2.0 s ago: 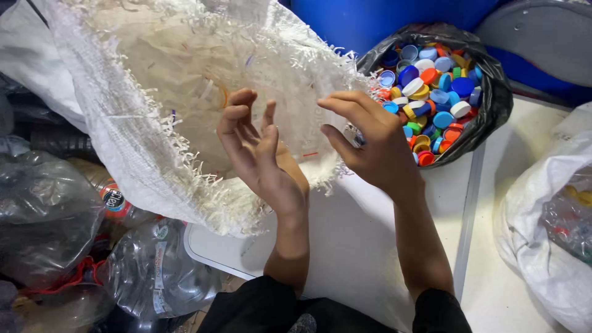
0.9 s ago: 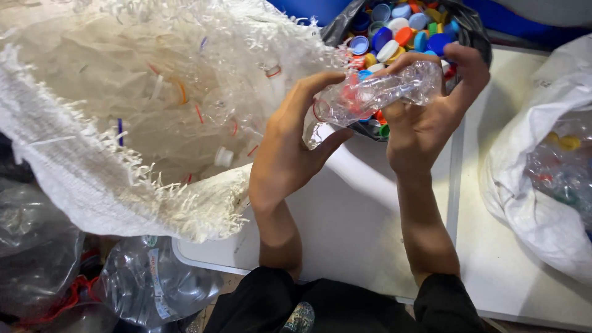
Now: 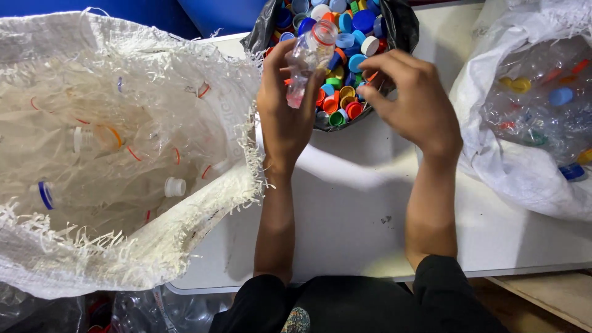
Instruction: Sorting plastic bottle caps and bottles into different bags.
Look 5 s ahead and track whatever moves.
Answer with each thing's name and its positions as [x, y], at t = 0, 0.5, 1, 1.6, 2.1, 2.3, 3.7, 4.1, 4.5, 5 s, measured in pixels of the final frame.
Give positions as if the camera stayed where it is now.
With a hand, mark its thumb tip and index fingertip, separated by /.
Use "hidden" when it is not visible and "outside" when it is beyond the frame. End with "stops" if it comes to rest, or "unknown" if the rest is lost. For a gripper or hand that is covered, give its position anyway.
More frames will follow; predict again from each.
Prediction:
small crumpled clear plastic bottle: [308, 63] [318, 59] [338, 68] [343, 70] [355, 96] [356, 98] [359, 84] [371, 90] [458, 83] [579, 109]
orange bottle cap: hidden hidden [384, 39] [367, 47] [387, 70] [389, 74] [399, 60] [419, 70] [544, 72] outside
left hand: [323, 74]/[291, 40] [323, 69]/[306, 39] [340, 80]/[325, 53] [345, 85]/[335, 55] [358, 104]/[360, 78] [362, 109]/[362, 81] [371, 94]/[363, 56] [385, 100]/[383, 61] [427, 117]/[428, 75] [544, 112]/[549, 82]
right hand: [362, 86]/[365, 63] [336, 102]/[339, 95] [389, 38]/[393, 33] [377, 53]/[375, 40] [390, 86]/[403, 70] [389, 89]/[400, 70] [393, 72]/[398, 57] [396, 88]/[411, 59] [508, 88]/[535, 66] outside

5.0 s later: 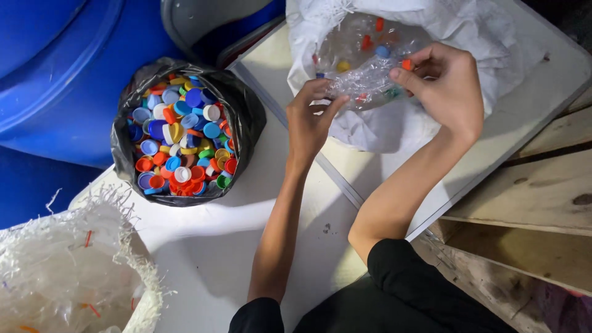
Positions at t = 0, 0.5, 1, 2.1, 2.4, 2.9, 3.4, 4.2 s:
small crumpled clear plastic bottle: [367, 80] [389, 68] [368, 74] [318, 122] stops
orange bottle cap: [407, 65] [425, 49] hidden [322, 106] stops
bent clear plastic bottle: hidden hidden hidden hidden hidden hidden [52, 326] [99, 266]
left hand: [345, 98]/[332, 79] [374, 77]/[364, 40] [340, 95]/[328, 62] [178, 193]/[117, 178] [153, 221]/[98, 204] outside outside [68, 325]/[21, 330]
right hand: [393, 71]/[406, 65] [406, 52]/[431, 44] [377, 61]/[389, 45] [170, 205]/[156, 184] [156, 236]/[140, 216] [114, 305]/[86, 297] [99, 321]/[68, 320] [106, 259]/[42, 245]

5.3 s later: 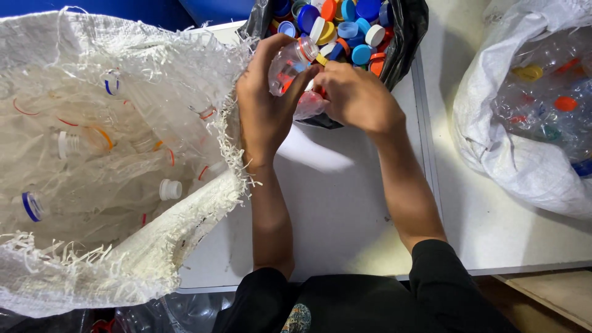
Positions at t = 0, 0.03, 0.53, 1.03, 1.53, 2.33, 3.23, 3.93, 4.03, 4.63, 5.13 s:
bent clear plastic bottle: [296, 79] [298, 78] [304, 82] [304, 84] [319, 114] [322, 117] [341, 109] [340, 120] [341, 114] [331, 147] [330, 140]
orange bottle cap: hidden hidden [342, 50] [347, 51] [350, 84] [342, 91] [359, 85] [354, 89] [357, 86] [357, 106] [357, 105]
left hand: [314, 68]/[288, 37] [314, 68]/[290, 38] [313, 64]/[298, 38] [318, 72]/[313, 52] [331, 96]/[334, 77] [327, 101]/[334, 78] [348, 102]/[339, 67] [340, 104]/[335, 68] [345, 101]/[334, 64] [332, 113]/[351, 104] [340, 114]/[343, 85]
right hand: [320, 97]/[316, 87] [319, 96]/[316, 88] [348, 53]/[342, 39] [345, 65]/[346, 39] [353, 96]/[344, 67] [342, 115]/[346, 73] [354, 120]/[350, 69] [349, 124]/[338, 75] [350, 121]/[343, 72] [363, 138]/[343, 93] [347, 141]/[347, 88]

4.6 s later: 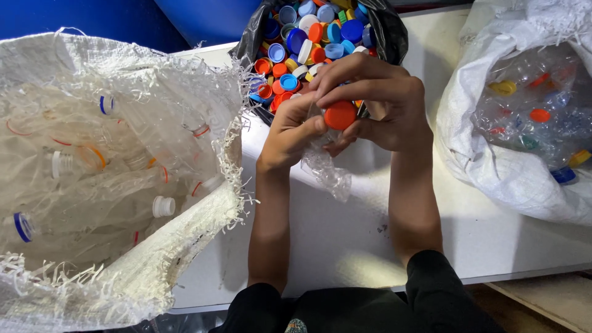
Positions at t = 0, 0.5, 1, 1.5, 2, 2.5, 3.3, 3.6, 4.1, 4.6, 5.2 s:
bent clear plastic bottle: [322, 155] [320, 149] [423, 124] [576, 126] [552, 114] hidden hidden hidden hidden hidden hidden
orange bottle cap: [339, 115] [338, 113] [484, 93] outside [591, 105] hidden hidden hidden [548, 138] stops
small crushed clear plastic bottle: hidden hidden hidden hidden hidden hidden hidden hidden [184, 176] [311, 154] [350, 130]
left hand: [320, 123]/[338, 114] [327, 124]/[328, 97] [404, 148]/[410, 94] [559, 156]/[576, 101] [561, 92]/outside [513, 142]/[547, 91] [166, 184]/[146, 156] [178, 168]/[162, 139] [171, 166]/[154, 152] [303, 170]/[290, 153] [359, 142]/[335, 100]
right hand: [347, 144]/[326, 103] [332, 147]/[328, 98] [447, 106]/[484, 73] [581, 130]/outside [589, 114]/outside [567, 77]/[588, 58] [185, 210]/[145, 190] [198, 175]/[163, 155] [203, 183]/[167, 151] [309, 178]/[315, 144] [363, 138]/[370, 105]

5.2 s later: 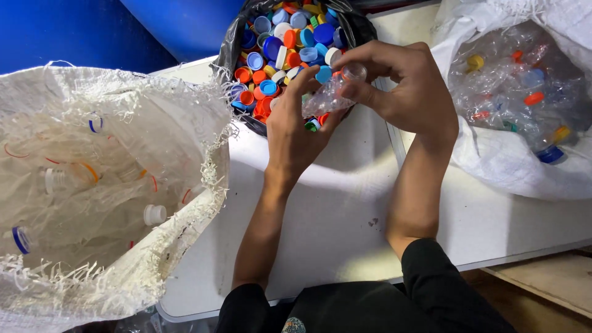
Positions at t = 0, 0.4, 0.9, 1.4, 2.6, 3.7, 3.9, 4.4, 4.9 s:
small crushed clear plastic bottle: [328, 94] [283, 85] [266, 86] [255, 84] [265, 94] [282, 97] [282, 104] [281, 104] [283, 110]
orange bottle cap: hidden hidden hidden hidden [299, 111] [298, 87] [297, 93] [299, 90] [298, 98]
left hand: [341, 110]/[312, 67] [302, 95]/[266, 63] [277, 96]/[259, 73] [265, 92]/[249, 78] [278, 96]/[261, 96] [287, 99]/[286, 91] [285, 101]/[293, 103] [292, 106]/[279, 91] [289, 110]/[291, 104]
right hand: [339, 94]/[343, 66] [345, 67]/[343, 47] [309, 88]/[302, 72] [305, 98]/[288, 89] [306, 122]/[305, 113] [298, 101]/[295, 77] [297, 109]/[291, 85] [296, 104]/[297, 85] [298, 113]/[297, 86]

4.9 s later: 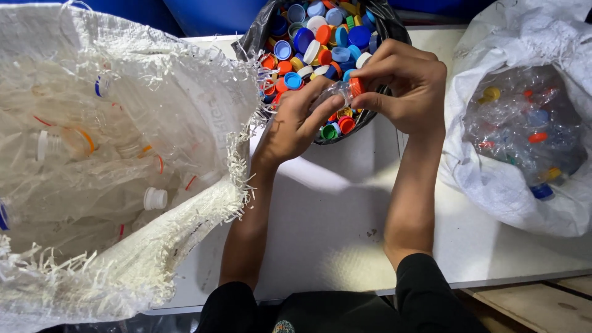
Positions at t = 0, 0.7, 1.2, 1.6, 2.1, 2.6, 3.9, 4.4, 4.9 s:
small crushed clear plastic bottle: [328, 97] [332, 99] [329, 80] [333, 105] [402, 111] [591, 115] hidden hidden hidden
orange bottle cap: [356, 88] [369, 95] [398, 93] [421, 92] [450, 91] outside hidden hidden hidden
left hand: [338, 99]/[337, 92] [338, 93]/[332, 114] [331, 82]/[325, 89] [326, 77]/[344, 98] [378, 96]/[390, 100] [563, 109]/[572, 96] [241, 191]/[219, 164] [127, 210]/[104, 142] [154, 200]/[121, 132]
right hand: [353, 105]/[357, 75] [352, 79]/[374, 93] [351, 51]/[360, 78] [369, 53]/[375, 74] [429, 107]/[450, 80] outside [320, 145]/[336, 141] [156, 210]/[138, 176] [182, 196]/[182, 146]

